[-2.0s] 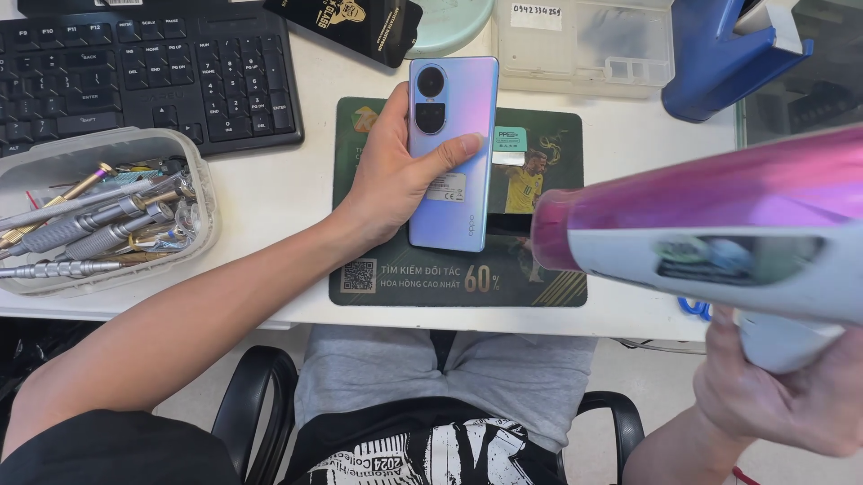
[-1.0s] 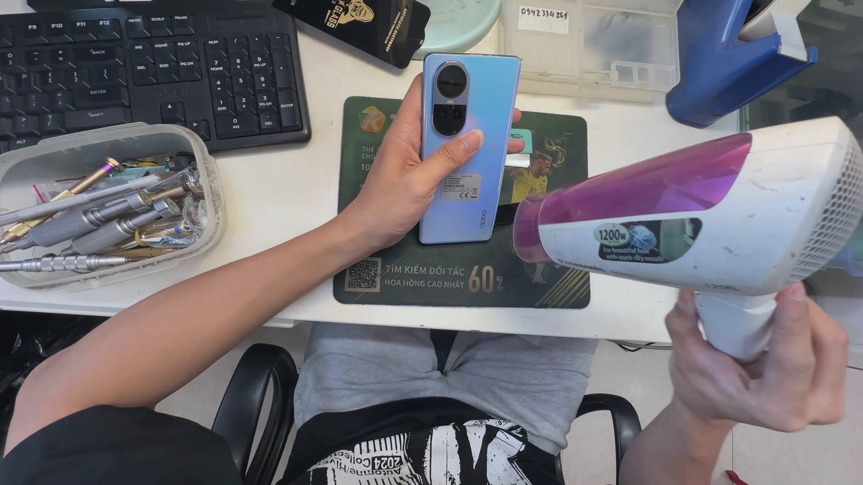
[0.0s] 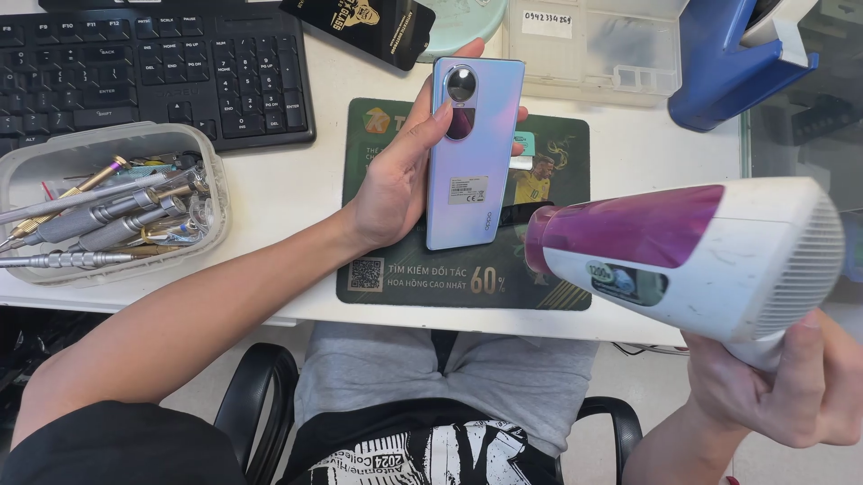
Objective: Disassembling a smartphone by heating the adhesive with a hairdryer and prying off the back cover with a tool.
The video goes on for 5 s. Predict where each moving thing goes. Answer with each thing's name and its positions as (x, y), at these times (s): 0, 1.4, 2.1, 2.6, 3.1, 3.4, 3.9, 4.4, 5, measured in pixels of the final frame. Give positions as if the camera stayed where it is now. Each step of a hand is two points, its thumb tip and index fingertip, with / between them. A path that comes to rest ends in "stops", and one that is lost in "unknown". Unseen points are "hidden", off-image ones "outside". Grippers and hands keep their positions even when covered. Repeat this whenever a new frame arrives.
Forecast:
iridescent blue smartphone: (473, 152) (445, 158) (457, 175) (460, 173) (454, 167) (449, 163) (443, 153) (440, 152) (434, 152)
white and magenta hairdryer: (708, 259) (640, 162) stops
thin black pry card: (520, 214) (520, 214) (534, 258) (530, 273) (503, 279) (505, 282) (497, 282) (494, 276) (480, 277)
left hand: (447, 105)/(478, 46) (400, 70)/(498, 123) (421, 87)/(510, 143) (415, 86)/(514, 139) (404, 84)/(504, 137) (390, 82)/(496, 123) (385, 69)/(501, 124) (377, 80)/(482, 102) (364, 85)/(471, 106)
right hand: (679, 291)/(813, 320) (657, 248)/(688, 207) (499, 248)/(502, 271) (508, 253)/(508, 282) (509, 252)/(497, 284) (518, 252)/(498, 281) (502, 253)/(495, 283) (501, 258)/(481, 272) (485, 258)/(465, 277)

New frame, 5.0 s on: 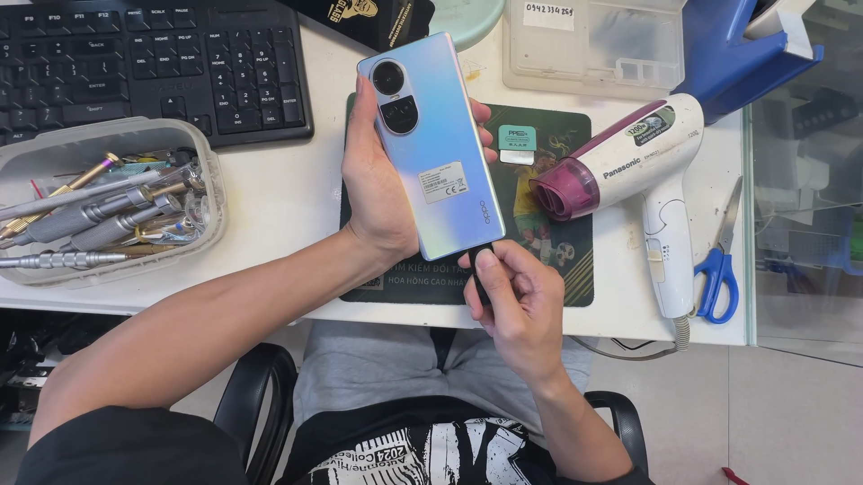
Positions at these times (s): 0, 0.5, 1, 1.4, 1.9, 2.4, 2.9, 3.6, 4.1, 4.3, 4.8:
iridescent blue smartphone: (433, 147) (432, 144) (429, 140) (423, 135) (420, 133) (418, 131) (463, 148) (479, 226) (486, 185) (493, 164) (490, 170)
thin black pry card: (480, 275) (463, 279) (446, 284) (441, 281) (427, 283) (422, 279) (456, 293) (555, 305) (584, 235) (601, 196) (559, 173)
left hand: (361, 78)/(470, 100) (359, 76)/(472, 101) (352, 77)/(469, 99) (343, 79)/(452, 82) (338, 84)/(455, 92) (336, 82)/(452, 88) (385, 75)/(480, 62) (492, 282)/(517, 186) (538, 219)/(500, 142) (535, 197)/(469, 130) (513, 171)/(521, 166)
right hand: (485, 255)/(464, 273) (466, 260)/(446, 276) (451, 264)/(430, 281) (448, 260)/(424, 275) (436, 258)/(420, 294) (429, 254)/(413, 284) (512, 221)/(523, 178) (546, 227)/(536, 192) (565, 203)/(580, 153) (575, 181)/(575, 164) (558, 166)/(552, 166)

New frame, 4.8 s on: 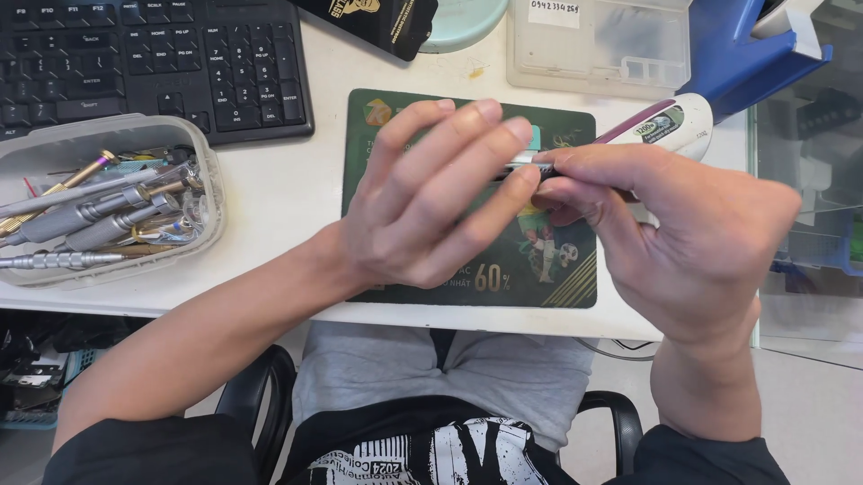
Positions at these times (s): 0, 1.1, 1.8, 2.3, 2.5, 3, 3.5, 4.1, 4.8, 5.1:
iridescent blue smartphone: (496, 172) (494, 135) (496, 137) (499, 132) (498, 129) (494, 132) (495, 133) (515, 127) (521, 135) (523, 132)
thin black pry card: (566, 175) (562, 138) (548, 132) (551, 134) (553, 137) (559, 146) (628, 166) (614, 152) (606, 161) (605, 169)
left hand: (519, 173)/(528, 169) (530, 152)/(484, 91) (510, 127)/(485, 108) (510, 101)/(479, 117) (508, 112)/(474, 108) (504, 109)/(471, 121) (509, 126)/(479, 125) (505, 118)/(482, 128) (554, 138)/(515, 114) (534, 132)/(505, 132)
right hand: (565, 169)/(558, 168) (558, 124)/(550, 129) (560, 119)/(559, 145) (557, 132)/(550, 150) (553, 133)/(547, 137) (567, 132)/(562, 152) (611, 157)/(607, 156) (584, 127)/(574, 123) (564, 129)/(563, 126) (576, 137)/(567, 139)

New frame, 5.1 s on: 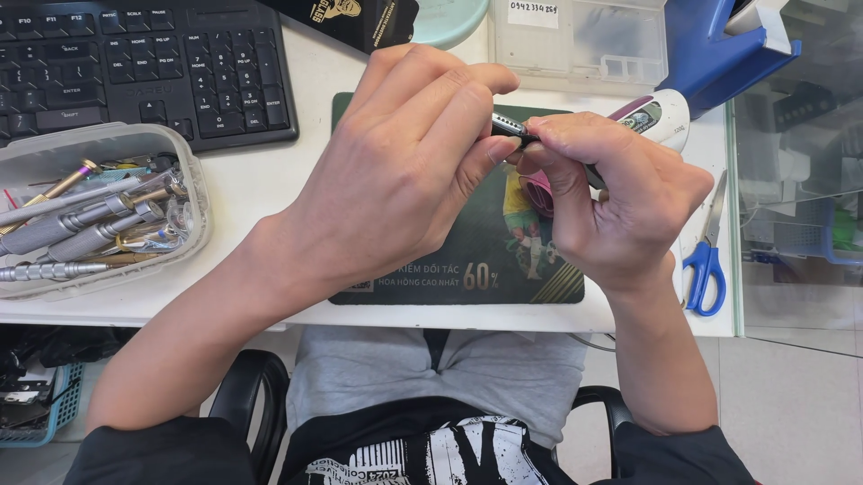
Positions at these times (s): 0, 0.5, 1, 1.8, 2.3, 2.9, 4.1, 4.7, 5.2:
thin black pry card: (583, 166) (536, 144) (560, 163) (547, 162) (533, 148) (523, 146) hidden hidden hidden
left hand: (510, 132)/(482, 132) (506, 115)/(498, 113) (507, 112)/(480, 137) (523, 126)/(481, 139) (515, 120)/(476, 134) (513, 127)/(478, 138) (512, 125)/(478, 133) (510, 127)/(475, 137) (509, 135)/(471, 136)
right hand: (553, 136)/(545, 137) (549, 134)/(537, 136) (544, 143)/(538, 141) (533, 142)/(532, 145) (545, 145)/(536, 152) (543, 150)/(532, 165) (536, 155)/(522, 165) (533, 160)/(521, 175) (531, 163)/(519, 184)

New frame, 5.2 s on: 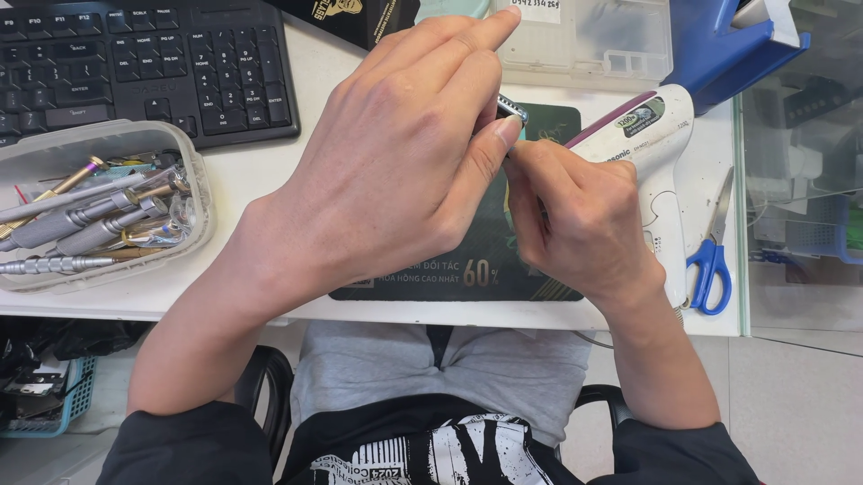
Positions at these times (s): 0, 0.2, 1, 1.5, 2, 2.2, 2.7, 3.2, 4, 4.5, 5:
iridescent blue smartphone: (502, 113) (505, 114) (505, 119) (506, 122) (497, 125) (500, 125) (502, 124) (503, 122) (503, 124) (493, 127) (506, 143)
left hand: (507, 130)/(470, 132) (506, 130)/(471, 134) (502, 137)/(466, 139) (501, 147)/(460, 146) (501, 156)/(471, 137) (500, 156)/(469, 133) (505, 153)/(469, 132) (507, 153)/(468, 134) (489, 151)/(458, 137) (480, 150)/(450, 138) (467, 162)/(463, 161)
right hand: (532, 160)/(521, 181) (530, 163)/(521, 181) (521, 171)/(524, 198) (521, 174)/(528, 204) (519, 176)/(516, 198) (516, 174)/(524, 205) (509, 174)/(517, 203) (510, 181)/(509, 201) (504, 187)/(506, 205) (502, 187)/(500, 202) (518, 218)/(505, 216)

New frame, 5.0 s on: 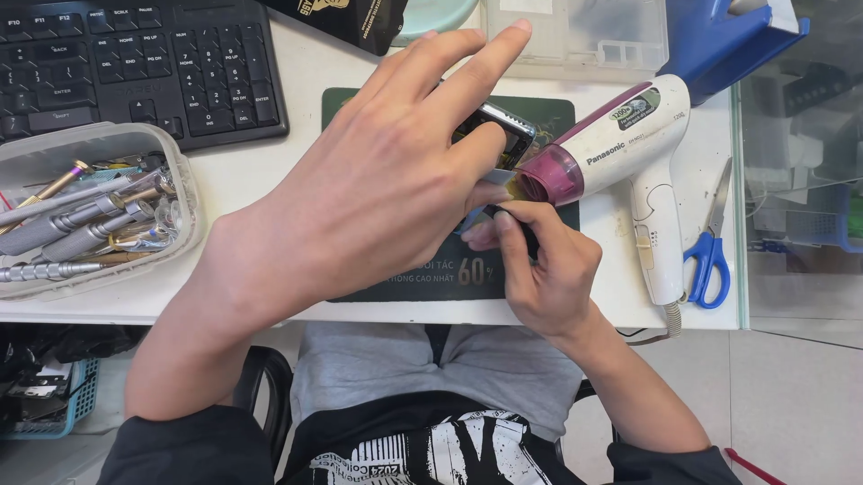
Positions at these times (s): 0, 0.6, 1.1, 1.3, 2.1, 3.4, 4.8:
iridescent blue smartphone: (494, 140) (503, 160) (491, 175) (428, 148) (403, 207) (410, 196) (417, 187)
thin black pry card: (518, 226) (526, 257) (539, 263) (577, 246) (487, 260) (479, 261) hidden
left hand: (454, 160)/(449, 160) (470, 177)/(448, 209) (528, 182)/(473, 223) (457, 145)/(420, 194) (461, 204)/(395, 250) (456, 195)/(397, 249) (464, 190)/(408, 236)
right hand: (510, 216)/(497, 214) (514, 233)/(501, 237) (509, 241)/(514, 249) (576, 237)/(576, 254) (473, 247)/(470, 241) (457, 237)/(461, 243) (457, 240)/(473, 265)

